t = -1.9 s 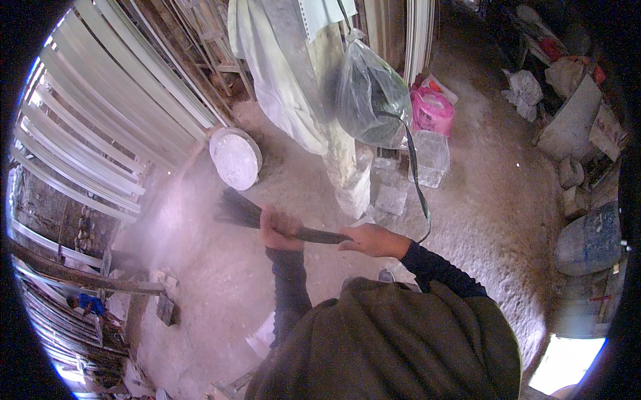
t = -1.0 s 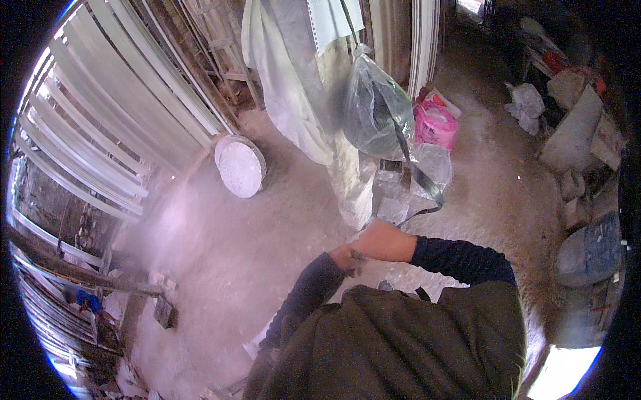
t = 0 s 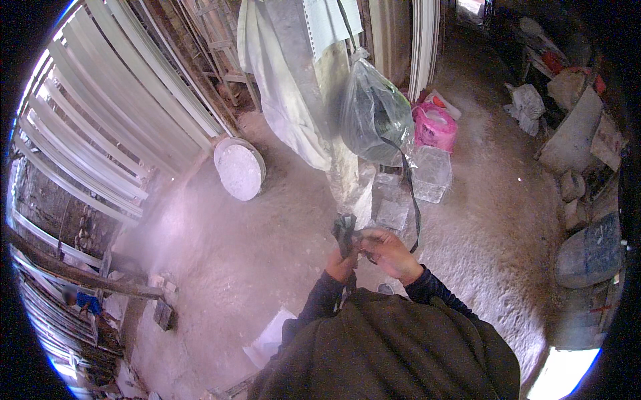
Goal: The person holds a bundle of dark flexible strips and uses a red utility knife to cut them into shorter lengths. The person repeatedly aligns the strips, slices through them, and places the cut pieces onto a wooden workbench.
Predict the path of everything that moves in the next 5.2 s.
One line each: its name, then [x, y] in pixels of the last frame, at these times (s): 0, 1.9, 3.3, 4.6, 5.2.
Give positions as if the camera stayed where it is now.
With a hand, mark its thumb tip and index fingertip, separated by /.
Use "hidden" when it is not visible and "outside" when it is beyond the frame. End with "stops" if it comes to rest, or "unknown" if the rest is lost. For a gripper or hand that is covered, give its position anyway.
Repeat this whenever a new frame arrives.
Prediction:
bundle of dark flexible strips: [345, 245] [296, 257] [257, 234] [329, 245] [333, 235]
left hand: [357, 249]/[360, 249] [288, 241]/[294, 259] [217, 223]/[239, 238] [379, 232]/[360, 198] [341, 229]/[340, 207]
right hand: [363, 245]/[356, 241] [391, 199]/[384, 192] [349, 238]/[333, 199] [377, 228]/[381, 224] [376, 206]/[380, 199]

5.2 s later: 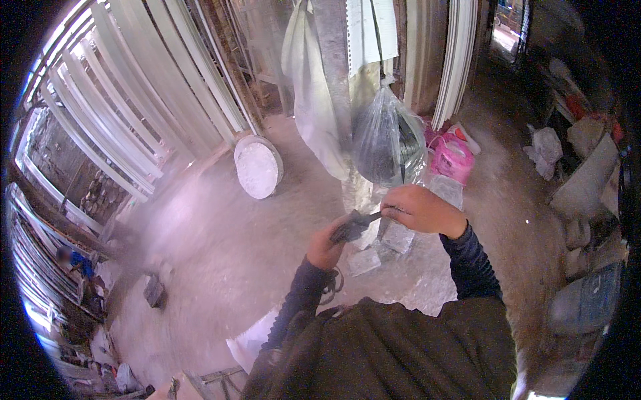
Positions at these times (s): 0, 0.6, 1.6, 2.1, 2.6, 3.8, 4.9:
bundle of dark flexible strips: [340, 238] [328, 236] outside outside outside [345, 251] [387, 237]
red utility knife: hidden outside outside outside outside [393, 288] [420, 254]
left hand: [348, 234]/[351, 214] [343, 224]/[341, 217] [312, 195]/[316, 197] [227, 236]/[234, 235] [210, 254]/[216, 252] [361, 241]/[362, 239] [385, 236]/[392, 223]
right hand: [384, 215]/[389, 211] [343, 220]/[338, 213] [212, 378]/[208, 374] outside outside [393, 303]/[401, 291] [418, 264]/[423, 260]

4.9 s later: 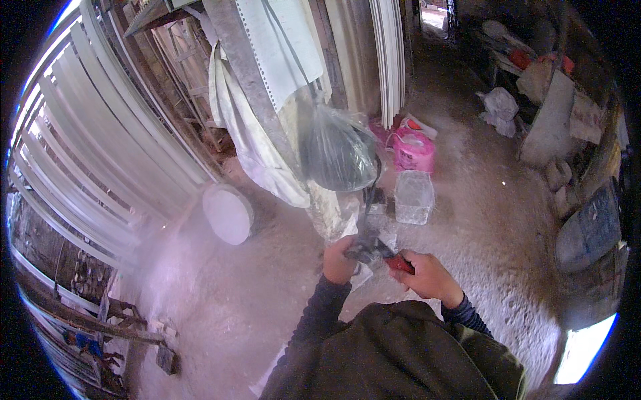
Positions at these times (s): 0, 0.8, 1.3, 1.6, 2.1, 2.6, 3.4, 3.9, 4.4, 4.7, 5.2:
bundle of dark flexible strips: [361, 252] [363, 284] [323, 263] [328, 267] [308, 285] [268, 324] [215, 394] [199, 389] [181, 387] [169, 389] outside
red utility knife: [395, 261] [410, 279] [444, 265] [389, 280] [349, 298] [290, 316] [215, 374] [187, 360] [145, 307] [138, 358] [131, 392]
left hand: [358, 252]/[362, 238] [355, 282]/[363, 275] [324, 265]/[326, 251] [330, 269]/[328, 253] [305, 283]/[310, 273] [272, 327]/[261, 315] outside/[213, 396] [202, 396]/[195, 390] [180, 387]/[180, 387] [169, 394]/[172, 387] outside
right hand: [396, 270]/[402, 265] [408, 289]/[412, 288] [441, 268]/[438, 268] [393, 282]/[390, 286] [352, 302]/[353, 307] [291, 323]/[294, 321] [220, 382]/[228, 376] [190, 365]/[199, 360] [147, 310]/[152, 309] [136, 356]/[144, 357] [130, 391]/[134, 390]

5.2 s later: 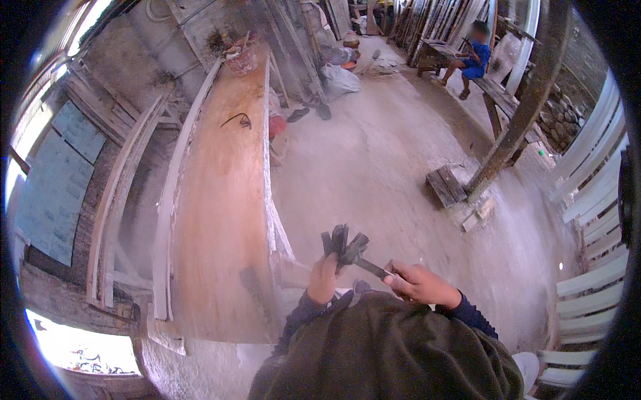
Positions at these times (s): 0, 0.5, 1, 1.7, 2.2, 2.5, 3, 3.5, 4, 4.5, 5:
bundle of dark flexible strips: [339, 252] [325, 202] [341, 185] [325, 188] [287, 153] [282, 146] [252, 164] [243, 150] [251, 150] [260, 154] [266, 150]
red utility knife: [388, 276] [367, 191] [375, 136] [342, 123] [297, 114] [296, 110] [270, 110] [268, 116] [266, 114] [264, 112] [269, 115]
left hand: [333, 256]/[344, 257] [320, 201]/[333, 205] [342, 191]/[334, 186] [321, 190]/[319, 191] [287, 151]/[288, 159] [282, 142]/[284, 152] [252, 156]/[253, 166] [240, 145]/[243, 156] [250, 149]/[247, 156] [259, 153]/[257, 160] [268, 154]/[261, 152]
right hand: [389, 280]/[391, 279] [368, 192]/[372, 195] [375, 140]/[376, 141] [342, 125]/[341, 129] [300, 117]/[299, 118] [297, 108]/[298, 110] [273, 107]/[271, 112] [269, 112]/[273, 118] [266, 113]/[270, 117] [265, 113]/[266, 115] [271, 116]/[269, 120]

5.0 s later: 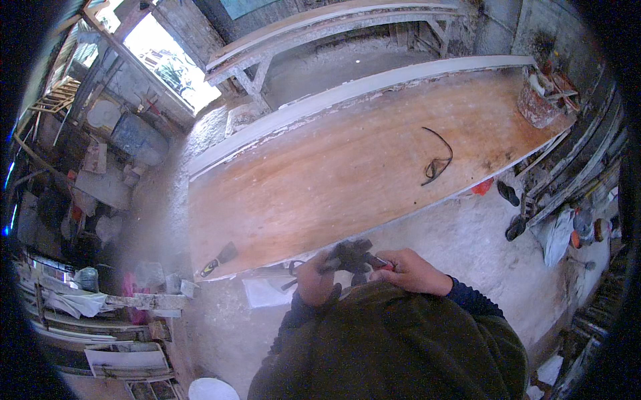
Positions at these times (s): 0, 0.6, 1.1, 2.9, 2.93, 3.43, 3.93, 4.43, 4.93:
bundle of dark flexible strips: [344, 259] [288, 263] [306, 238] [325, 246] [324, 245] [327, 251] [337, 259] [332, 274] [335, 276]
red utility knife: [383, 265] [479, 218] [371, 267] [367, 263] [368, 262] [374, 267] [375, 274] [373, 280] [377, 280]
left hand: [334, 266]/[338, 253] [283, 261]/[284, 250] [303, 238]/[307, 236] [321, 252]/[317, 245] [323, 253]/[318, 245] [329, 256]/[328, 246] [339, 263]/[337, 254] [334, 275]/[334, 267] [339, 282]/[335, 276]
right hand: [373, 274]/[374, 266] [464, 223]/[469, 236] [364, 273]/[371, 275] [359, 270]/[362, 263] [359, 269]/[364, 263] [365, 279]/[374, 269] [365, 284]/[372, 276] [363, 293]/[365, 280] [366, 293]/[367, 283]

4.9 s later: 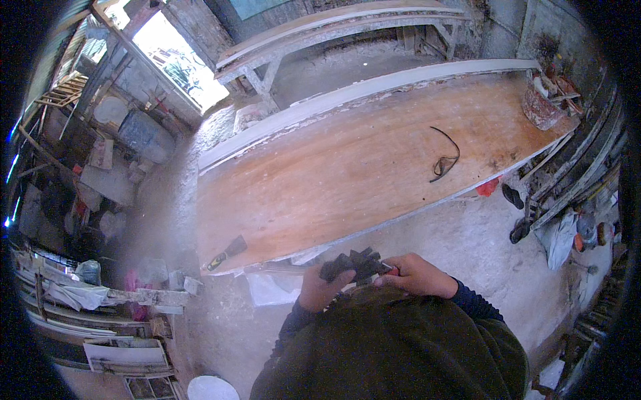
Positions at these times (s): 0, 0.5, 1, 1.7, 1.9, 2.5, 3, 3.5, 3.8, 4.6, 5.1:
bundle of dark flexible strips: [347, 267] [298, 275] [323, 252] [328, 251] [332, 250] [337, 248] [346, 259] [351, 266] [354, 272] [338, 277] [346, 264]
red utility knife: [389, 269] [499, 203] [391, 249] [386, 253] [384, 255] [381, 258] [389, 256] [395, 259] [396, 265] [433, 239] [397, 269]
left hand: [350, 273]/[346, 268] [310, 275]/[309, 267] [327, 254]/[314, 234] [314, 250]/[326, 235] [315, 240]/[327, 237] [329, 247]/[325, 241] [345, 263]/[344, 252] [351, 271]/[354, 261] [351, 280]/[357, 269] [329, 278]/[332, 272] [341, 261]/[343, 254]
right hand: [379, 282]/[379, 273] [481, 207]/[478, 220] [402, 242]/[389, 238] [398, 250]/[378, 247] [389, 258]/[380, 246] [383, 261]/[381, 263] [382, 262]/[388, 261] [387, 269]/[395, 256] [390, 274]/[397, 264] [425, 252]/[435, 245] [388, 285]/[401, 270]

